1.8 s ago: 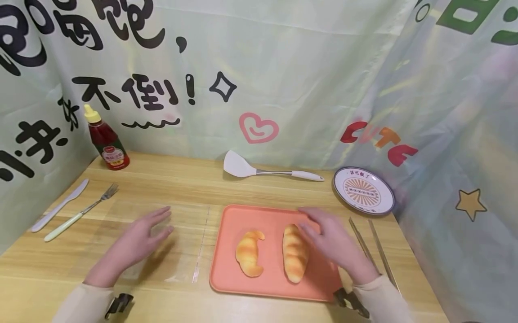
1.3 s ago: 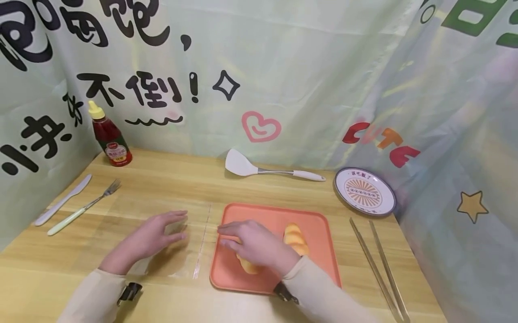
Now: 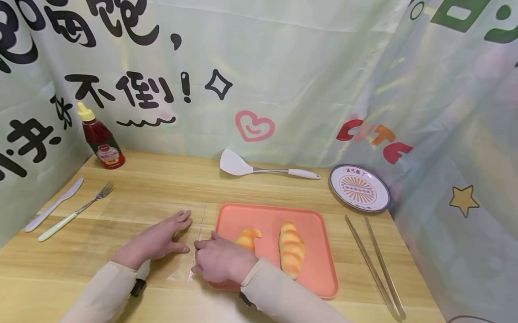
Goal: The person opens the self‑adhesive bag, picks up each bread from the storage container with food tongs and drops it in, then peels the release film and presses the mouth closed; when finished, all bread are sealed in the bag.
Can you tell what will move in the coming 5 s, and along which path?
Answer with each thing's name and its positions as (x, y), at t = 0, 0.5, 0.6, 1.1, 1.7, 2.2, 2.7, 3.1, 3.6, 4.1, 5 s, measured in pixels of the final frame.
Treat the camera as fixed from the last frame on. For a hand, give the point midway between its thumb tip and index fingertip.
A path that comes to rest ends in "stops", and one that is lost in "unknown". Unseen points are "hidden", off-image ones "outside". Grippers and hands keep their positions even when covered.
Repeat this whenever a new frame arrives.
left hand: (194, 236) (190, 231) (189, 231) (190, 233) (188, 229) (184, 223) (183, 223) (180, 219) (175, 214) stops
right hand: (201, 273) (203, 276) (203, 277) (201, 276) (203, 277) (206, 264) (202, 262) (203, 263) (205, 264) (205, 265) (208, 255)

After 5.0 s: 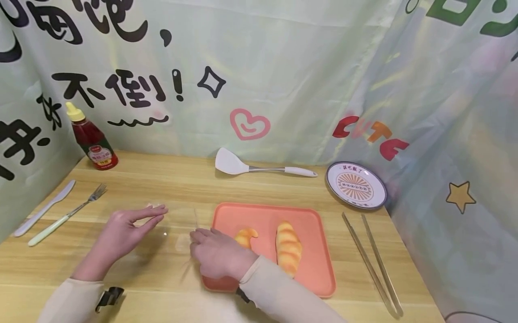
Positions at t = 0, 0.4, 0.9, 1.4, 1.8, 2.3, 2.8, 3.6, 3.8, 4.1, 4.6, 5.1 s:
metal food tongs: (372, 263) (372, 263) (372, 263) (372, 263) (372, 263) (373, 263) (362, 263) (342, 262) (340, 266) (337, 273) (335, 276) (330, 265)
right hand: (203, 256) (222, 235) (300, 220) (357, 238) (380, 266) (380, 273) unknown

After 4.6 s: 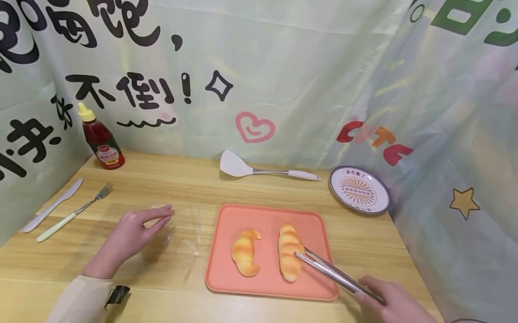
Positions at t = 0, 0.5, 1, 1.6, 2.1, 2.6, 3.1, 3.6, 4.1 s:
metal food tongs: (339, 276) (335, 265) (326, 256) (310, 245) (290, 237) (270, 235) (261, 236) (254, 233) (246, 231)
long striped bread roll: (291, 253) (287, 248) (276, 244) (260, 240) (240, 237) (222, 242) (211, 246) (203, 245) (196, 245)
right hand: (355, 295) (357, 285) (348, 270) (334, 258) (312, 246) (294, 242) (284, 241) (276, 239) (269, 236)

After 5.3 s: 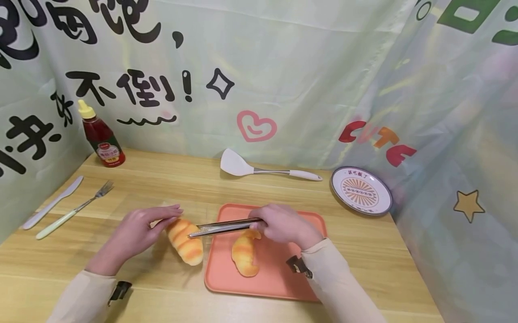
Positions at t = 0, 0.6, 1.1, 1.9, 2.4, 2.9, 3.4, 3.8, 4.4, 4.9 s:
clear plastic self-adhesive bag: (147, 240) (147, 240) (148, 239) (149, 237) (148, 234) (147, 230) (148, 229) (147, 234) stops
metal food tongs: (232, 226) (221, 228) (226, 228) (215, 230) (204, 229) (195, 227) (190, 227) (197, 230) (223, 224) (247, 221)
long striped bread roll: (185, 241) (175, 246) (180, 245) (170, 248) (162, 253) (149, 244) (147, 241) (161, 246) stops
right hand: (256, 229) (245, 230) (251, 230) (238, 231) (231, 231) (220, 231) (212, 231) (223, 234) (247, 231) (272, 233)

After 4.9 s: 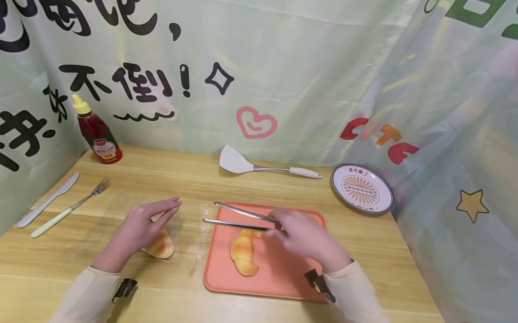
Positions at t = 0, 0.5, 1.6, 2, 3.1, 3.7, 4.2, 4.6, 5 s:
metal food tongs: (247, 220) (275, 227) (290, 263) (288, 268) (289, 256) (272, 252) (254, 246) (247, 244) (239, 242)
small croissant: (242, 252) (242, 252) (242, 252) (243, 252) (241, 244) (224, 241) (206, 236) (199, 234) (192, 235)
right hand: (273, 232) (302, 241) (316, 278) (311, 284) (314, 271) (299, 265) (281, 259) (273, 253) (264, 251)

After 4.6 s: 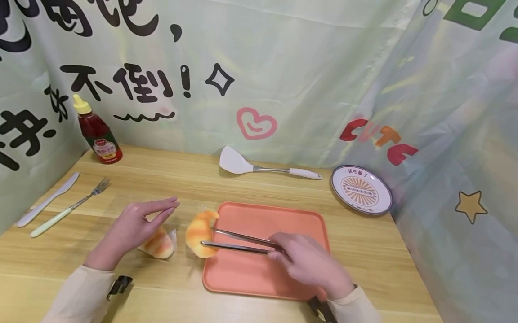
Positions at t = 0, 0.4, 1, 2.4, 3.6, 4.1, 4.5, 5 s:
metal food tongs: (247, 244) (238, 242) (226, 238) (200, 230) (192, 228) (190, 228) (191, 230) (203, 227)
small croissant: (199, 234) (192, 235) (181, 232) hidden hidden hidden hidden hidden
right hand: (272, 254) (264, 252) (251, 247) (226, 239) (220, 237) (216, 237) (213, 237) (226, 235)

